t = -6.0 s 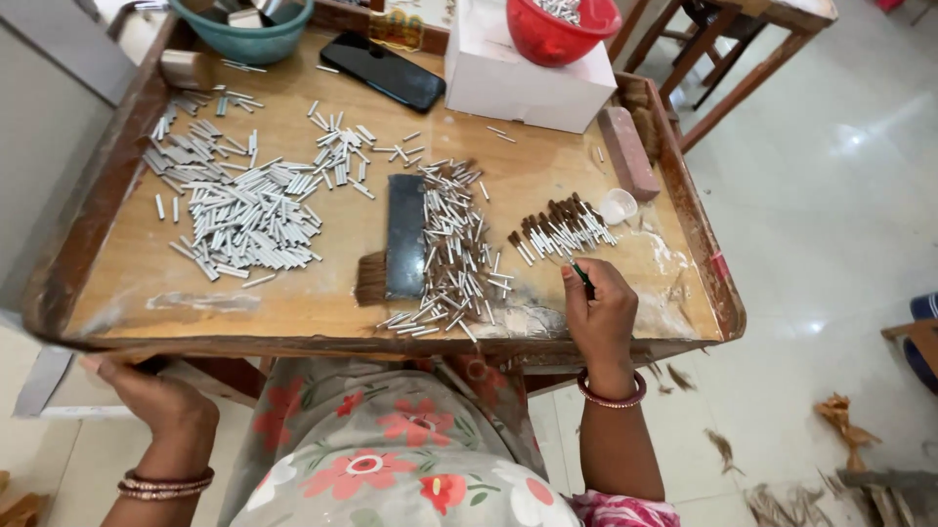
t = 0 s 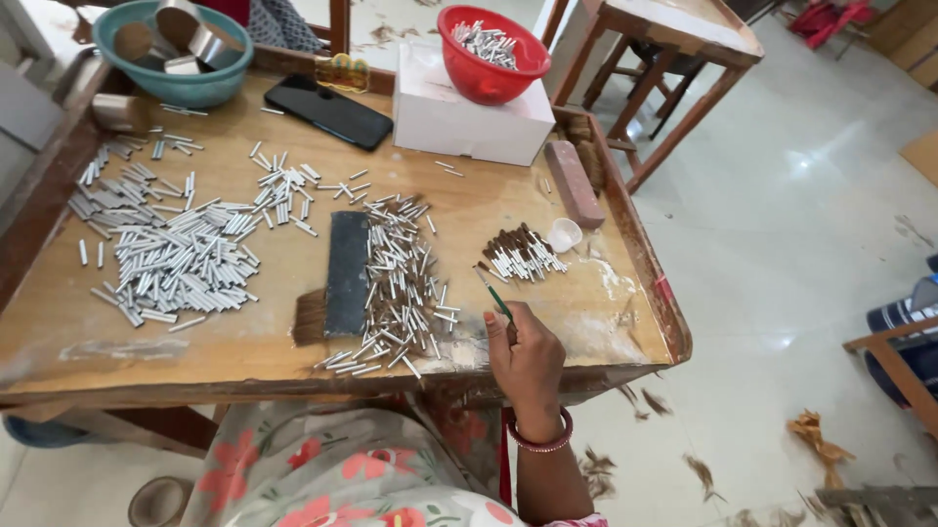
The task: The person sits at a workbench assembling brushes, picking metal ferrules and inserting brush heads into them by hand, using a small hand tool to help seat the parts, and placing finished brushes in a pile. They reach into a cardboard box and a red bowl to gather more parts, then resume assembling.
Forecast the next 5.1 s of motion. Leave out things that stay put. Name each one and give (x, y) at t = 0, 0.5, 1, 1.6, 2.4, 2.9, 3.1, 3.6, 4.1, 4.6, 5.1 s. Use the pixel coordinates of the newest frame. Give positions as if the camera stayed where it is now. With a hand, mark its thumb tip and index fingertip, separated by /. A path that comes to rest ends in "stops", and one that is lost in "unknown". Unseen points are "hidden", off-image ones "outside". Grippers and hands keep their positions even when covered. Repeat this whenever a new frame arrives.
green-handled hand tool: (497, 299) (494, 290) (512, 320) (353, 166) (347, 121) (540, 210) (553, 170) (307, 137) (279, 153) (239, 174) (556, 117)
shallow white cardboard tray: hidden outside outside outside outside (136, 1) outside outside outside outside outside
teal bowl of bristle bundles: (174, 54) (174, 54) hidden hidden (293, 104) (488, 194) stops
black smartphone: (328, 111) (328, 111) (328, 111) (328, 111) (328, 111) (328, 111) (328, 111) (306, 123) (268, 153) (214, 195) (214, 180)
right hand: (491, 310)/(499, 308) (477, 308)/(497, 300) (492, 328)/(503, 324) (371, 171)/(373, 151) (340, 147)/(344, 123) (523, 235)/(522, 221) (534, 187)/(538, 157) (322, 159)/(342, 133) (196, 145)/(185, 98) (246, 193)/(249, 153) (548, 128)/(549, 141)

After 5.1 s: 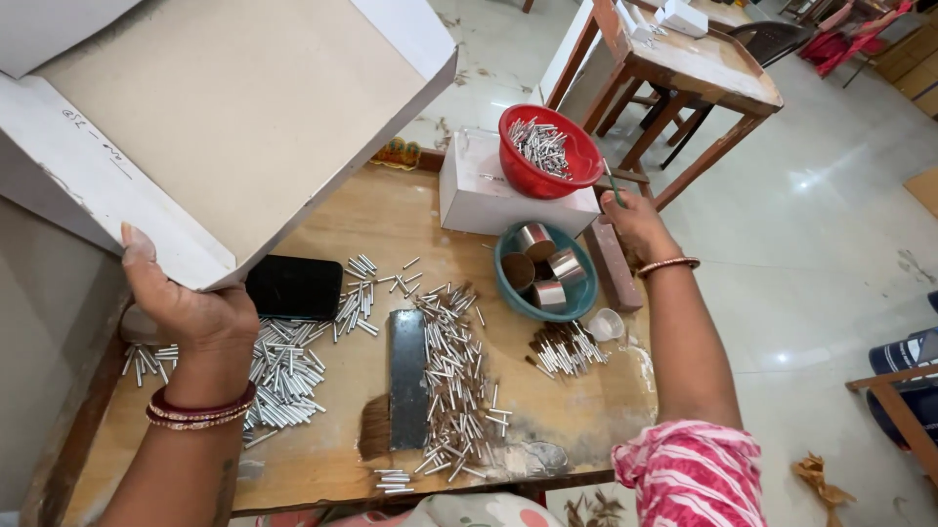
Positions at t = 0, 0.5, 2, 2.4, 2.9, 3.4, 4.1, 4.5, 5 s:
green-handled hand tool: (613, 184) (493, 164) (595, 241) (595, 253) (597, 255) (646, 280) (574, 385) (569, 388) (564, 393)
shallow white cardboard tray: (220, 110) (220, 106) (471, 98) (539, 124) (520, 167) stops
closed white box: (516, 190) (400, 195) (292, 157) stops
red bowl of ferrules: (550, 151) (432, 135) (302, 104) stops
left hand: (128, 238)/(144, 185) (124, 243)/(145, 189) (362, 132)/(367, 121) (455, 131)/(463, 130) (448, 186)/(452, 153) (473, 237)/(465, 229) (420, 254)/(422, 246) (435, 256)/(425, 249) (393, 260)/(389, 247)
right hand: (604, 195)/(603, 206) (479, 183)/(485, 191) (590, 263)/(587, 264) (591, 267)/(586, 257) (591, 268)/(584, 258) (630, 295)/(637, 278) (568, 389)/(571, 382) (567, 399)/(573, 388) (562, 403)/(570, 392)

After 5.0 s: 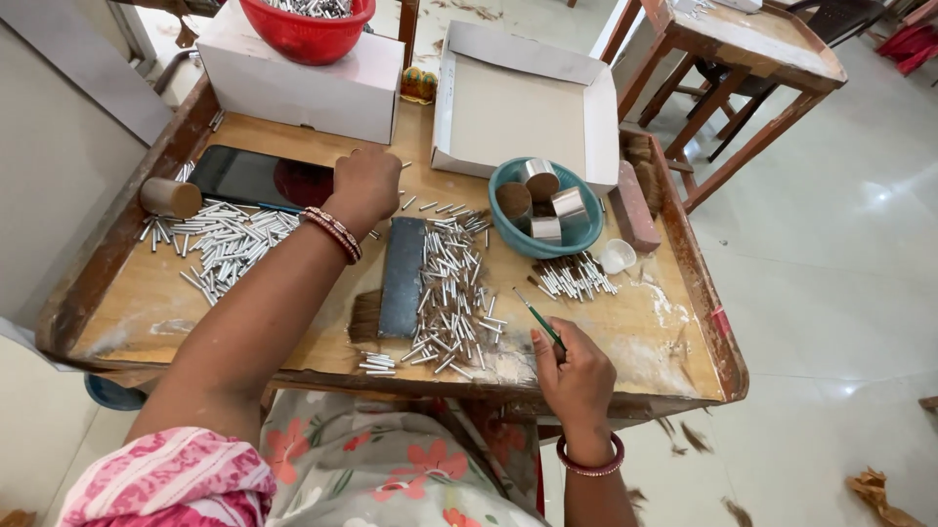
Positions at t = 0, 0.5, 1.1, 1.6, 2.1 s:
green-handled hand tool: (541, 321) (545, 318) (486, 354) (474, 348) (483, 378)
small metal ferrule: hidden hidden (431, 309) (441, 316) (448, 334)
left hand: (390, 194)/(388, 182) (397, 225)/(385, 216) (419, 303)/(428, 307) (435, 316)/(440, 319) (441, 334)/(428, 346)
right hand: (537, 329)/(547, 322) (534, 324)/(548, 317) (497, 368)/(503, 355) (496, 368)/(497, 354) (477, 388)/(489, 360)

